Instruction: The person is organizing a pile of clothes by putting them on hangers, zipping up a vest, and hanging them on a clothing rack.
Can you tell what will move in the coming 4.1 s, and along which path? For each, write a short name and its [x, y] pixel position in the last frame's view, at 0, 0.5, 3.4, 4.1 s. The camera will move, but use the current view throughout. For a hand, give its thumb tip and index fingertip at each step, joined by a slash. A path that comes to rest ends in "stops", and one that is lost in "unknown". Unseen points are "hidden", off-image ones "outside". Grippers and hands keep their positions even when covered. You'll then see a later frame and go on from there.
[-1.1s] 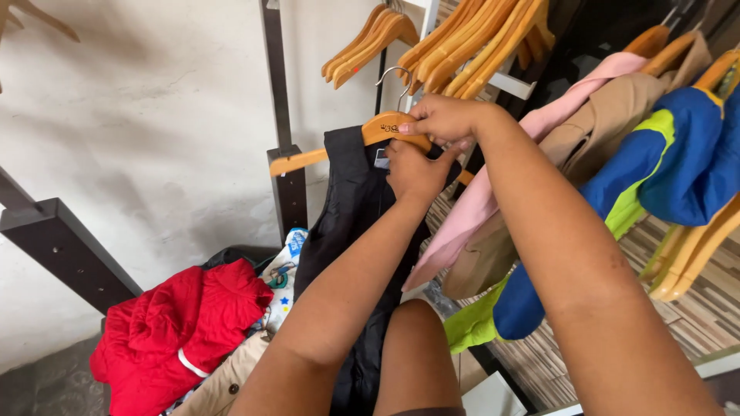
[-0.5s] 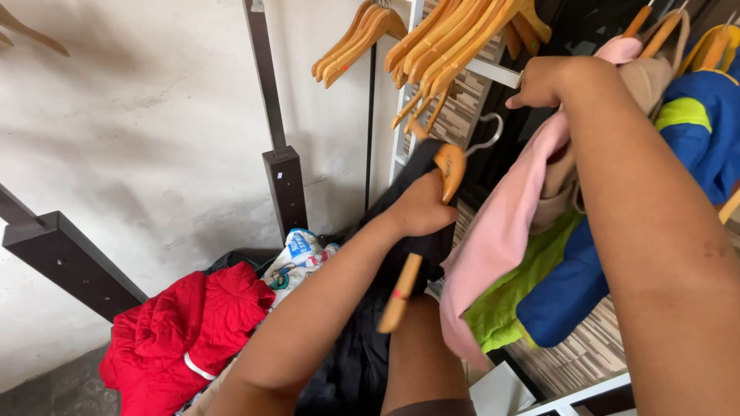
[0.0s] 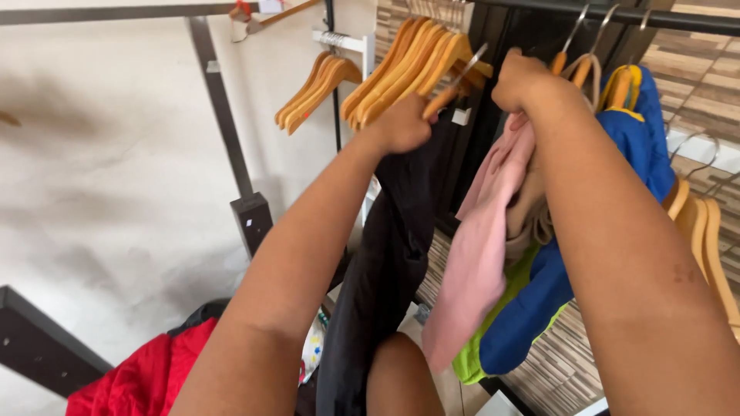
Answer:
black vest: [382, 254] [437, 203] [413, 326] [413, 326]
wooden hanger: [442, 99] [518, 42] hidden hidden
pink garment on hanger: [483, 237] [469, 247] [441, 276] [441, 276]
left hand: [421, 127]/[433, 126] [495, 53]/[495, 53] [180, 372]/[175, 354] outside
right hand: [512, 87]/[510, 80] [497, 93]/[528, 109] unknown

